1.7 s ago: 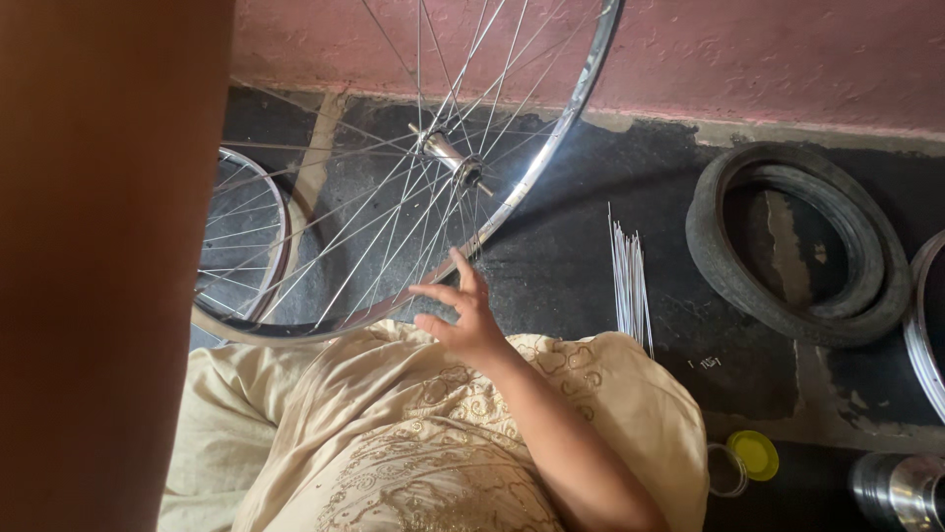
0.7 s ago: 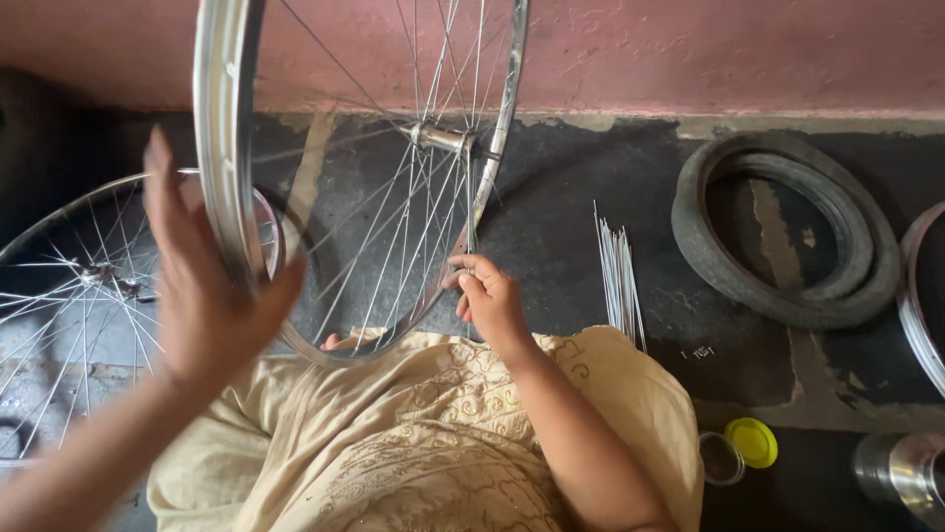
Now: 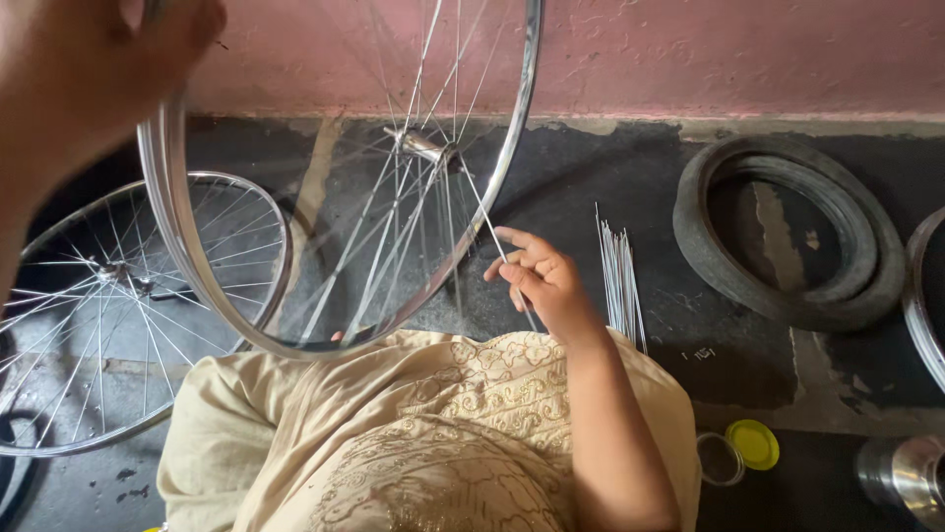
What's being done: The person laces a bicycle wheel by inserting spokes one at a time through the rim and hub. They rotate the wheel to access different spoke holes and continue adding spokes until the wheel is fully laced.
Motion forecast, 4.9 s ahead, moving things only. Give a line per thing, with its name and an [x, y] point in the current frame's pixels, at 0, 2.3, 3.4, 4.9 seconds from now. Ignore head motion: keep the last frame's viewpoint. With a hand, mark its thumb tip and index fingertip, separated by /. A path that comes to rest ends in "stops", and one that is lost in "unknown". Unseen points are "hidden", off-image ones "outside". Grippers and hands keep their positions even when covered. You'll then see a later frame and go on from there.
partly laced silver bicycle wheel: [416, 145] [381, 136] [357, 145] hidden
left hand: [205, 75]/outside outside outside unknown
right hand: [506, 269]/[497, 238] [404, 227]/[429, 167] [403, 177]/[408, 157] [353, 246]/[349, 248]

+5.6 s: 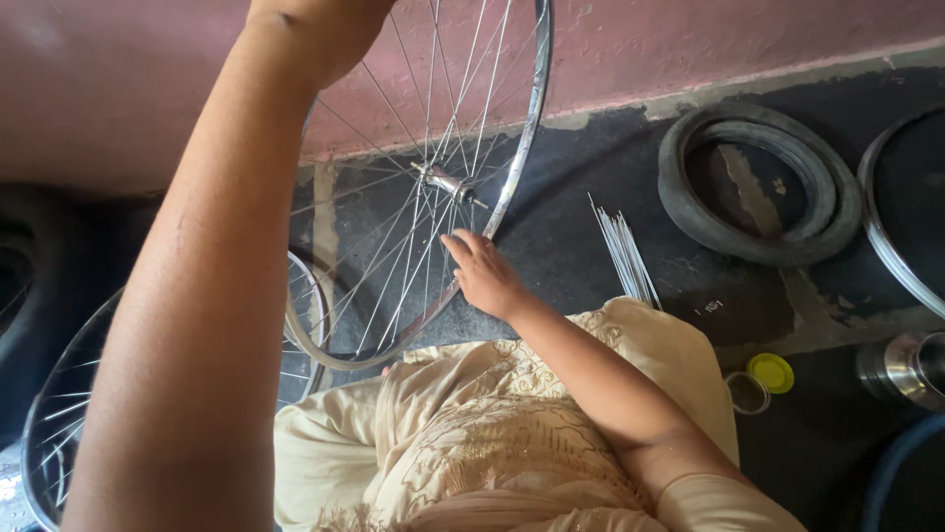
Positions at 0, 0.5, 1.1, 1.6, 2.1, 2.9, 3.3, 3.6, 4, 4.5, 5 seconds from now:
partly laced silver bicycle wheel: hidden hidden [419, 182] [420, 191] [426, 206] [410, 221] [400, 248] [394, 248] [440, 240] [464, 215] [448, 210]
thin steel spoke: hidden [451, 246] [447, 101] [429, 92] [428, 74] [413, 144] [392, 227] [368, 262] [361, 298] [388, 251] [352, 257]
right hand: [458, 271]/[448, 236] [456, 287]/[436, 263] [438, 133]/[433, 89] [429, 125]/[407, 55] [436, 131]/[447, 126] [419, 141]/[411, 139] [404, 228]/[393, 225] [386, 259]/[376, 254] [525, 287]/[523, 263] [683, 306]/[677, 295] [693, 309]/[696, 303]

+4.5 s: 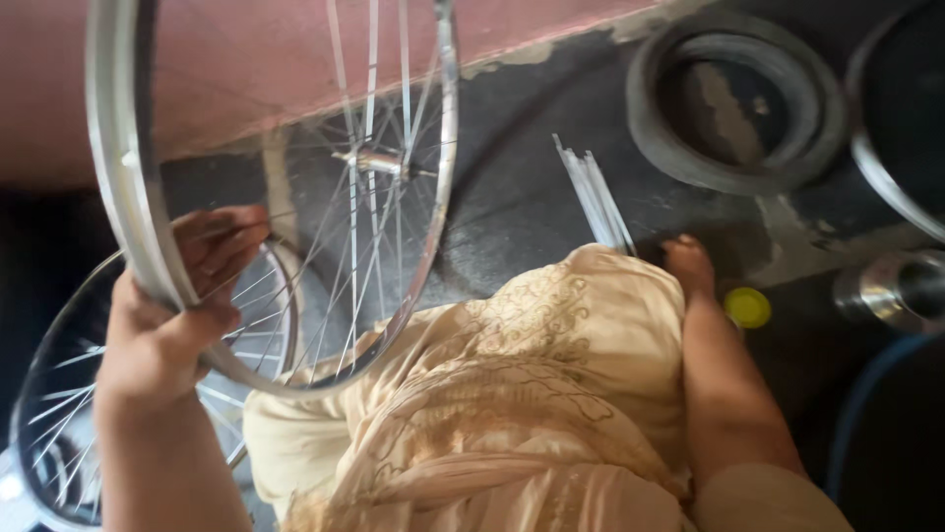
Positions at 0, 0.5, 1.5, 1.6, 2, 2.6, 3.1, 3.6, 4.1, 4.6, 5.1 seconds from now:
partly laced silver bicycle wheel: [369, 161] [355, 157] [353, 208] [365, 198] [367, 206] [367, 207] [343, 215] [351, 216] [340, 213] [350, 214] [358, 208]
thin steel spoke: [281, 213] [243, 223] hidden hidden hidden hidden hidden hidden hidden hidden hidden
small metal spoke nipple: hidden hidden [469, 390] [472, 394] [484, 408] [486, 280] [429, 265] [437, 272] [444, 282] [451, 290] [466, 280]
left hand: [223, 320]/[220, 216] [186, 320]/[184, 221] [425, 290]/[419, 227] [409, 288]/[423, 240] [450, 264]/[463, 255] [453, 257]/[465, 249] [449, 253]/[463, 241] [449, 254]/[463, 240] [451, 252]/[466, 234] [455, 264]/[477, 254] [450, 276]/[467, 261]
right hand: [659, 241]/[653, 229] [670, 243]/[674, 236] [467, 397]/[469, 382] [475, 400]/[477, 386] [491, 414]/[492, 401] [505, 282]/[490, 273] [452, 279]/[429, 268] [451, 279]/[438, 273] [449, 292]/[427, 285] [483, 311]/[462, 297] [473, 360]/[501, 329]

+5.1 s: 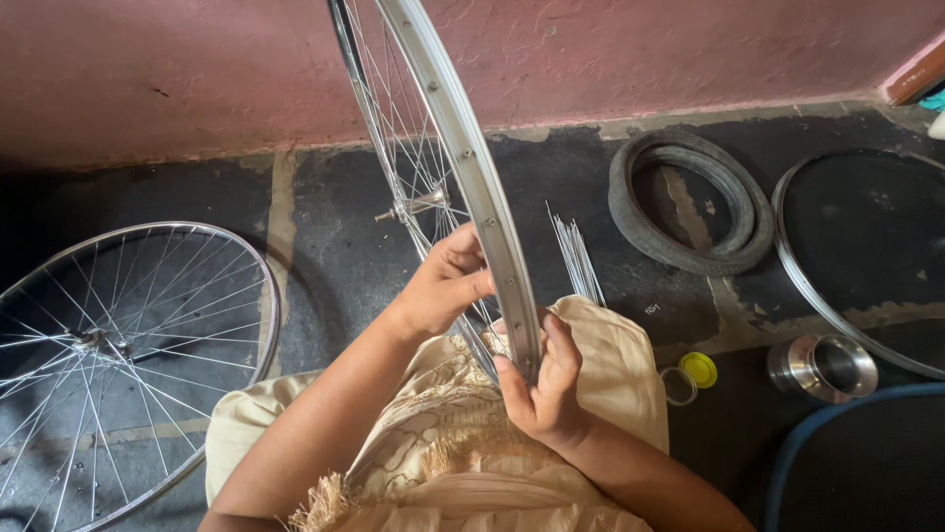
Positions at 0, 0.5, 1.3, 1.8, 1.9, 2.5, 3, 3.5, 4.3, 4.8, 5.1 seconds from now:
partly laced silver bicycle wheel: [425, 202] [424, 202] [404, 196] [403, 208] [408, 212] [409, 225] [420, 224] [415, 219] [425, 212] [415, 202] [414, 201]
thin steel spoke: hidden hidden hidden [466, 143] [464, 136] [373, 230] [384, 214] [402, 208] [361, 271] [314, 272] [307, 274]
left hand: [498, 274]/[512, 264] [497, 274]/[510, 264] [429, 305]/[398, 240] [284, 329]/[287, 274] [287, 334]/[291, 282] [320, 353]/[319, 295] [330, 363]/[333, 315] [347, 376]/[344, 324] [318, 358]/[328, 302] [267, 330]/[267, 266] [257, 339]/[253, 266]
right hand: [501, 360]/[547, 320] [499, 360]/[541, 319] [431, 405]/[437, 324] [464, 194]/[481, 161] [457, 174]/[483, 143] [386, 241]/[337, 228] [400, 218]/[418, 213] [415, 204]/[411, 205] [424, 276]/[419, 244] [648, 300]/[656, 284] [665, 312]/[660, 295]

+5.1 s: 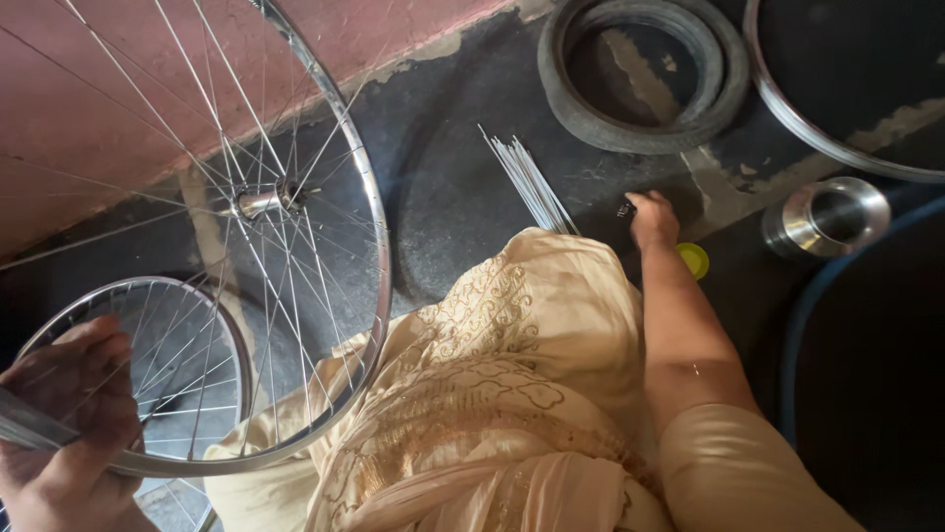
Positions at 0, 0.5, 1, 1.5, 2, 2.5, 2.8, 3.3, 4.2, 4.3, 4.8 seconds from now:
partly laced silver bicycle wheel: [258, 201] [273, 197] [314, 185] [322, 205] [327, 207] [320, 209] [322, 207] [312, 216] stops
thin steel spoke: [155, 332] [183, 317] hidden hidden hidden hidden hidden hidden hidden hidden hidden
small metal spoke nipple: hidden hidden hidden [442, 353] [457, 361] [494, 256] [412, 231] [376, 226] [376, 243] [378, 243] [387, 240]
left hand: [121, 424]/[70, 355] [164, 414]/[131, 335] [375, 270]/[326, 202] [381, 245]/[388, 232] [395, 234]/[408, 230] [396, 228]/[407, 219] [400, 218]/[408, 205] [399, 218]/[408, 202] [391, 218]/[400, 196] [393, 213]/[409, 195] [395, 217]/[416, 201]
right hand: [633, 202]/[625, 185] [633, 183]/[635, 176] [443, 359]/[441, 348] [448, 362]/[446, 348] [459, 368]/[456, 355] [500, 265]/[494, 255] [429, 230]/[416, 222] [398, 235]/[377, 224] [401, 262]/[378, 245] [406, 264]/[380, 243] [410, 265]/[381, 245]

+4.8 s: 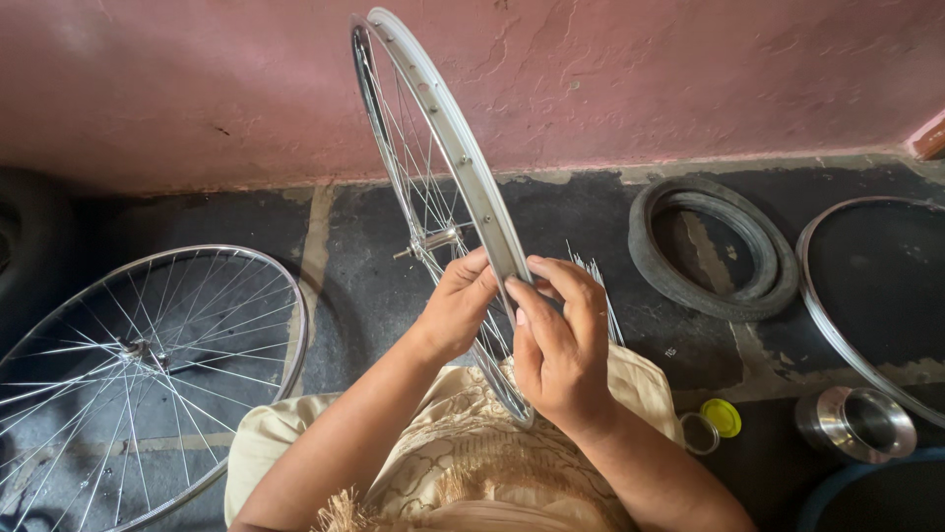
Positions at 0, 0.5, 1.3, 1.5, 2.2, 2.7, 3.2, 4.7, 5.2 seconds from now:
left hand: [504, 269]/[525, 264] [500, 276]/[519, 279] [494, 279]/[512, 280] [490, 282]/[514, 278] [493, 292]/[502, 280] [491, 286]/[507, 286] [488, 281]/[496, 266] [450, 172]/[476, 171] [451, 174]/[468, 169]
right hand: [524, 308]/[514, 278] [531, 339]/[543, 297] [519, 398]/[552, 348] [521, 396]/[552, 348] [511, 402]/[539, 354] [511, 403]/[539, 355] [512, 401]/[542, 353] [506, 402]/[535, 356] [506, 402]/[533, 354]

